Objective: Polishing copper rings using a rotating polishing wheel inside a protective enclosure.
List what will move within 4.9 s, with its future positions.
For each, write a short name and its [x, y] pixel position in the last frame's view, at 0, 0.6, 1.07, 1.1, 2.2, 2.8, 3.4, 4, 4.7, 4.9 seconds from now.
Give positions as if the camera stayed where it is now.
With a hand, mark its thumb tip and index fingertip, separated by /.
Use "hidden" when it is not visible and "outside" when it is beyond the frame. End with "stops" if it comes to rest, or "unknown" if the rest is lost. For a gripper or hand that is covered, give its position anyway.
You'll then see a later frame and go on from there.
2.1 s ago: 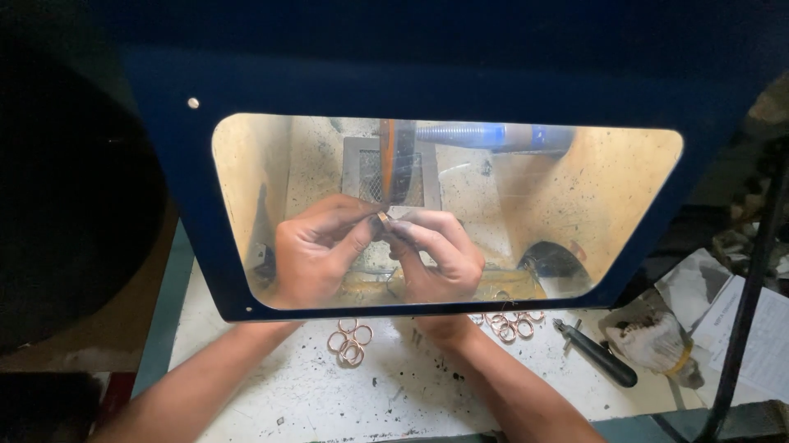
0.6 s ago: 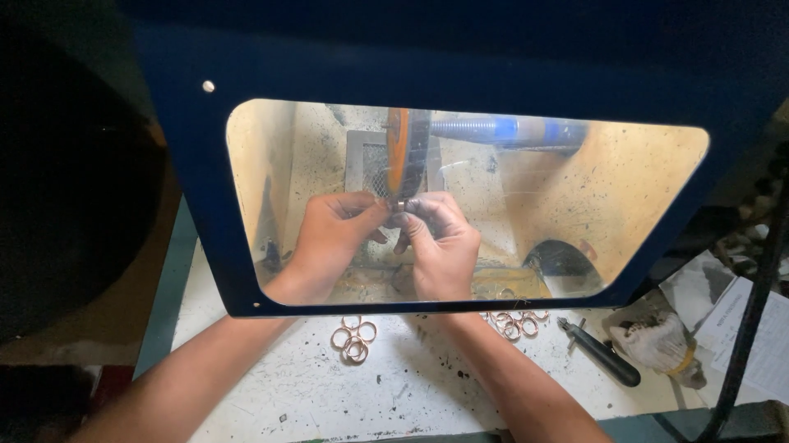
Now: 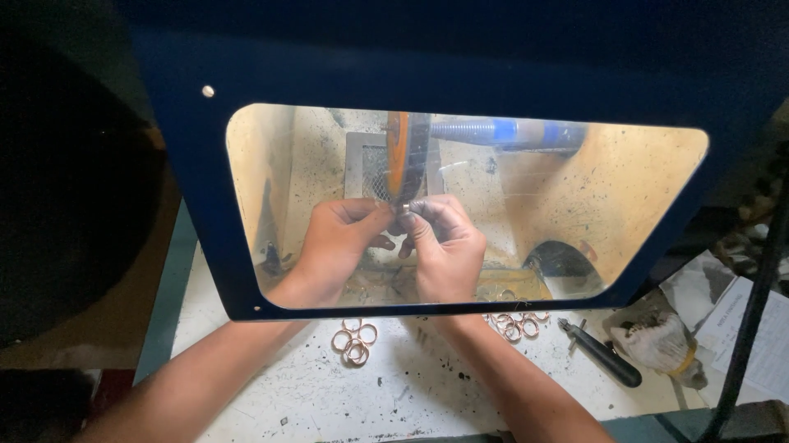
copper ring: [404, 208] [395, 206] [391, 223] [390, 223] [400, 212] [399, 209] [404, 211] [403, 211] stops
left hand: [398, 206]/[406, 215] [387, 207]/[394, 208] [389, 228]/[388, 215] [390, 228]/[389, 216] [405, 208]/[376, 195] [401, 203]/[372, 196] [399, 206]/[377, 201] stops
right hand: [406, 209]/[403, 209] [394, 209]/[392, 209] [401, 225]/[397, 223] [402, 225]/[397, 223] [399, 210]/[399, 210] [397, 214]/[397, 211] [395, 213]/[400, 212] [396, 212]/[402, 210] [397, 214]/[399, 210] [388, 220]/[395, 208]

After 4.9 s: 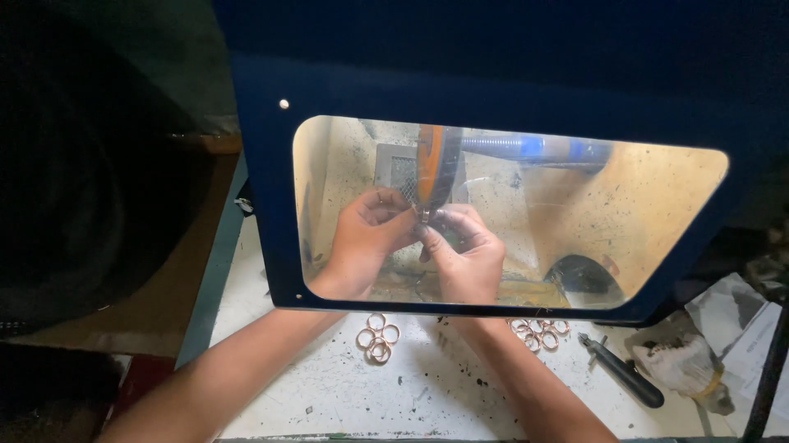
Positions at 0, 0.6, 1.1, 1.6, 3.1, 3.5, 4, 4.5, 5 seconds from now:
left hand: [425, 211]/[411, 206] [428, 214]/[414, 210] [427, 217]/[415, 211] [423, 212]/[412, 208] [427, 214]/[413, 207] [427, 213]/[413, 206] [418, 233]/[400, 227] [429, 241]/[404, 227] [415, 211]/[394, 198]

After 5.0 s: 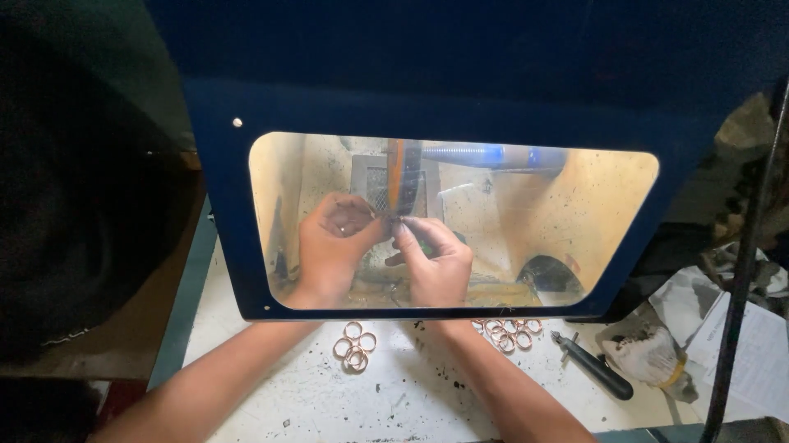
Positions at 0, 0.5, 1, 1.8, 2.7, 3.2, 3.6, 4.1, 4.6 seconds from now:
left hand: [386, 219]/[366, 207] [396, 220]/[381, 206] [398, 219]/[382, 208] [392, 220]/[380, 213] [394, 220]/[382, 214] [396, 221]/[384, 216] [397, 219]/[383, 215] [394, 220]/[381, 214] [371, 225]/[361, 214]
right hand: [393, 226]/[392, 219] [391, 234]/[399, 224] [397, 225]/[398, 222] [387, 234]/[394, 221] [391, 230]/[395, 222] [390, 232]/[396, 222] [393, 228]/[396, 222] [398, 224]/[396, 222] [444, 300]/[439, 287]

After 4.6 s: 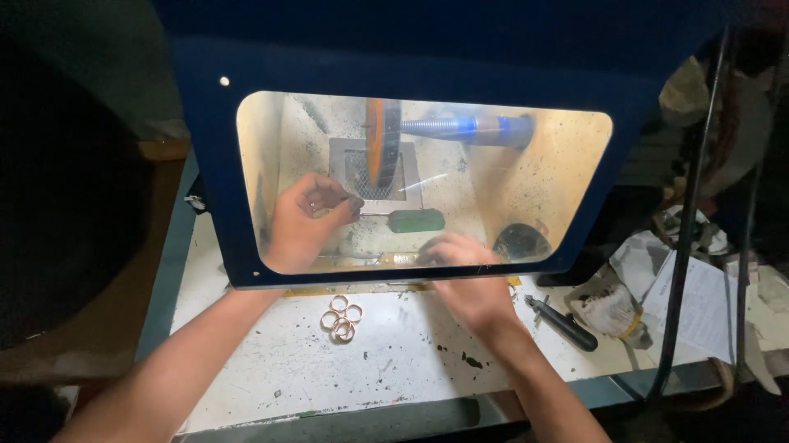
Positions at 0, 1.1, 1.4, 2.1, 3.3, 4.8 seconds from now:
copper ring: [339, 304] [341, 295] [351, 267] [375, 204] stops
left hand: [353, 201]/[343, 191] [357, 210]/[350, 200] [358, 211]/[352, 200] [373, 212]/[370, 190] [374, 195]/[366, 192] [376, 201]/[370, 198]
right hand: [426, 270]/[420, 259] [371, 310]/[370, 317] [351, 290]/[358, 296] [371, 213]/[384, 187] [380, 197]/[372, 193] [376, 197]/[367, 193]

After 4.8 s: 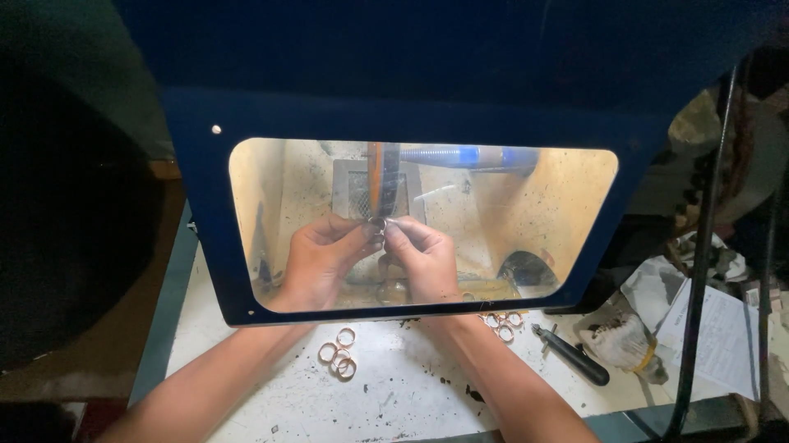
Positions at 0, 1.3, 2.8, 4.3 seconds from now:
right hand: [377, 224]/[369, 219] [362, 238]/[365, 222] [374, 227]/[370, 216] [372, 224]/[364, 215]

